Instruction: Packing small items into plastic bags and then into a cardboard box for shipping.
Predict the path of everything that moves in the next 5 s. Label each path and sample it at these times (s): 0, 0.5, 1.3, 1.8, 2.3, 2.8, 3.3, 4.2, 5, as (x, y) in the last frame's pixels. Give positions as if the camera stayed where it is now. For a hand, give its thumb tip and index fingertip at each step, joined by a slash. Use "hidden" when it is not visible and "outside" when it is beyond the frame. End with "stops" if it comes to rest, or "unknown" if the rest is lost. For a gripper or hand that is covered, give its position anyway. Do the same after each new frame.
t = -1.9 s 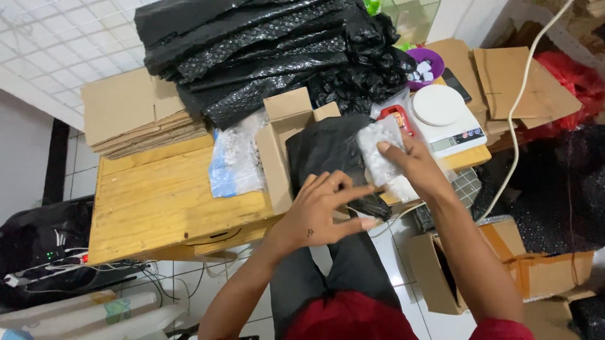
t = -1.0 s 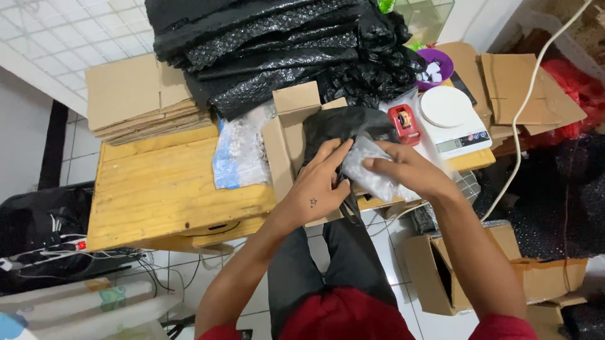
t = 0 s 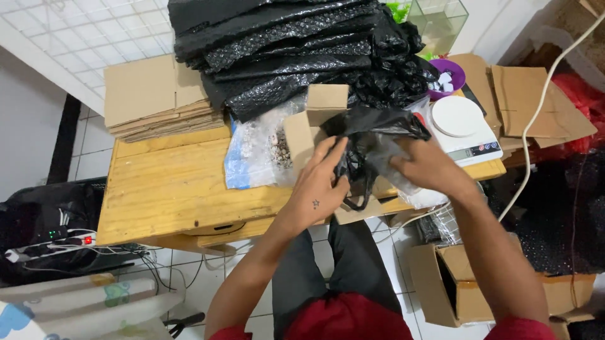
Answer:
small clear packet of white items: (388, 162) (372, 161) hidden hidden hidden hidden hidden hidden hidden
black plastic bag: (369, 140) (364, 131) (369, 166) (380, 176) (374, 178) (373, 183) (375, 171) (349, 151) (326, 145)
left hand: (343, 176)/(345, 137) (360, 189)/(353, 137) (404, 245)/(413, 184) (328, 151)/(300, 130) (312, 158)/(318, 161) (323, 185)/(330, 173) (326, 174)/(329, 157) (306, 169)/(316, 153) (286, 166)/(297, 153)
right hand: (388, 169)/(389, 158) (372, 161)/(362, 157) (352, 157)/(361, 174) (371, 184)/(377, 194) (379, 191)/(385, 199) (378, 191)/(383, 196) (384, 196)/(389, 198) (369, 160)/(373, 159) (379, 129)/(389, 136)

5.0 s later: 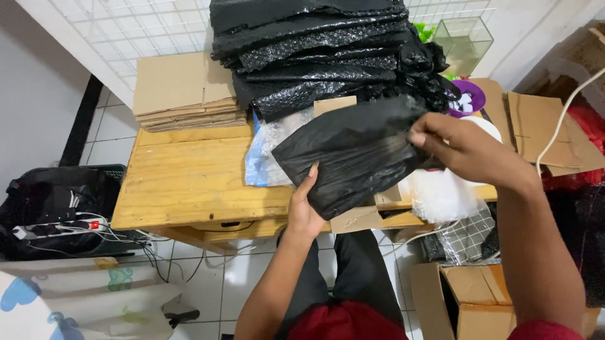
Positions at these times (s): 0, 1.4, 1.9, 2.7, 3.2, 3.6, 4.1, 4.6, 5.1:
black plastic bag: (352, 153) (332, 141) (343, 114) (366, 121) (376, 108) (395, 112) (375, 112) (359, 121) (343, 129)
left hand: (314, 169)/(325, 158) (298, 177)/(298, 153) (299, 147)/(295, 131) (302, 122)/(310, 118) (288, 125)/(280, 113) (326, 129)/(322, 117) (306, 136)/(333, 127) (330, 158)/(328, 139) (322, 153)/(324, 138)
right hand: (413, 141)/(420, 149) (458, 95)/(454, 98) (359, 172)/(362, 140) (351, 156)/(344, 142) (372, 143)/(378, 128) (375, 146)/(382, 126) (360, 152)/(362, 128) (350, 147)/(371, 111) (342, 152)/(339, 147)

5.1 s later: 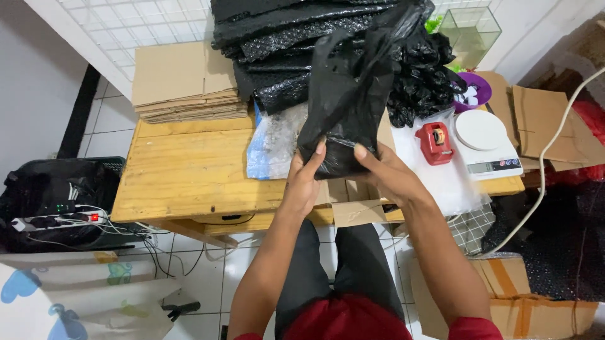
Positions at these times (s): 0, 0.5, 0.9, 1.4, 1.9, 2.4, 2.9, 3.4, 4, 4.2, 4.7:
black plastic bag: (348, 118) (343, 122) (330, 142) (345, 129) (339, 140) (358, 125) (336, 147) (339, 166) (336, 182) (346, 183) (334, 164)
left hand: (326, 143)/(328, 127) (339, 151)/(325, 127) (301, 114)/(293, 111) (305, 116)/(292, 51) (359, 52)/(348, 11) (311, 66)/(306, 41) (345, 140)/(375, 138) (349, 138)/(348, 133) (340, 141)/(342, 137) (342, 160)/(348, 147) (336, 177)/(331, 162)
right hand: (348, 140)/(344, 136) (341, 164)/(337, 146) (341, 176)/(335, 164) (361, 168)/(357, 163) (356, 177)/(355, 173) (372, 163)/(367, 158) (350, 177)/(343, 170) (347, 203)/(336, 179) (346, 218)/(332, 190) (349, 202)/(338, 174) (339, 166)/(329, 153)

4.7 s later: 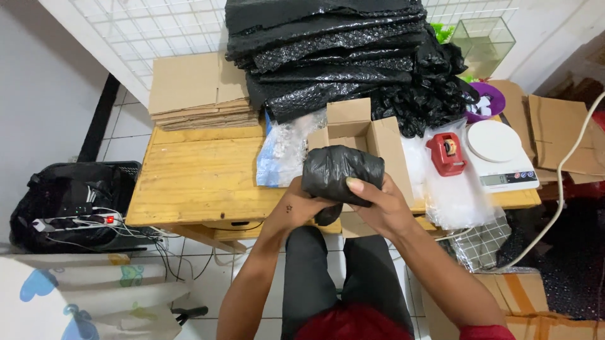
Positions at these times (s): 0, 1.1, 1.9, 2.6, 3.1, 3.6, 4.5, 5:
black plastic bag: (342, 176) (319, 214) (352, 167) (339, 181) (338, 182) (326, 170) (352, 164) (343, 166)
left hand: (345, 189)/(340, 173) (325, 158)/(323, 142) (341, 196)/(342, 196) (311, 182)/(320, 190) (314, 173)/(336, 176) (303, 154)/(317, 152) (339, 172)/(342, 166) (338, 181)/(344, 173)
right hand: (348, 179)/(338, 166) (323, 260)/(310, 218) (346, 176)/(342, 155) (325, 202)/(332, 190) (318, 216)/(348, 213) (359, 189)/(360, 177) (352, 166)/(363, 144) (350, 170)/(354, 154)

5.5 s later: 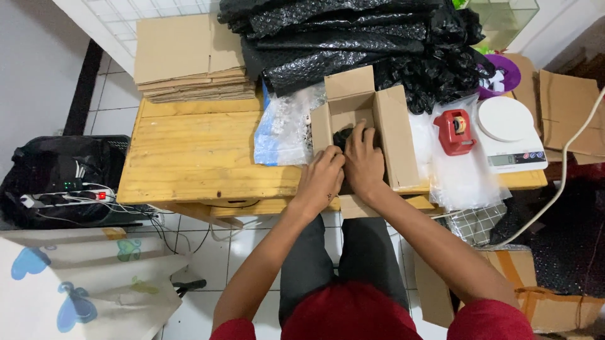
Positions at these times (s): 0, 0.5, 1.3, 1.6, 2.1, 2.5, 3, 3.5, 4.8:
black plastic bag: (348, 147) (350, 149) (359, 156) (360, 152) (363, 153) (358, 149) (374, 148) (370, 147) (367, 151)
left hand: (338, 168)/(343, 164) (346, 168)/(351, 167) (344, 170)/(354, 156) (348, 163)/(355, 150) (354, 157)/(361, 139) (356, 171)/(356, 144) (384, 158)/(371, 134) (382, 167)/(368, 135) (370, 156)/(364, 131)
right hand: (353, 151)/(358, 131) (368, 147)/(364, 135) (369, 154)/(364, 137) (373, 158)/(368, 143) (372, 156)/(366, 137) (368, 167)/(365, 148) (429, 117)/(424, 102) (498, 85)/(493, 78) (435, 100)/(434, 91)

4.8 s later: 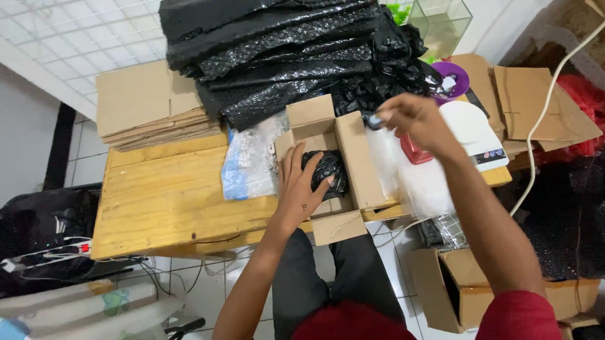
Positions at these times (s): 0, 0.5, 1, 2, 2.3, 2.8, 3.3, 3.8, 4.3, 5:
black plastic bag: (326, 174) (322, 188) stops
small blue and white sticker: (375, 121) (314, 165) (319, 170) (316, 163) (317, 158) (318, 164) (319, 165) (318, 161) (314, 161) (319, 160)
left hand: (331, 177)/(322, 153) (308, 164)/(312, 169) (309, 168)/(312, 165) (310, 162)/(312, 156) (308, 158)/(314, 155) (309, 164)/(315, 157) (312, 160)/(315, 156) (306, 154)/(313, 161) (303, 152)/(310, 161) (312, 163)/(314, 154)
right hand: (382, 116)/(379, 108) (321, 166)/(322, 161) (326, 170)/(319, 164) (320, 160)/(315, 155) (313, 166)/(312, 155) (321, 162)/(318, 154) (323, 156)/(320, 157) (324, 149)/(322, 155) stops

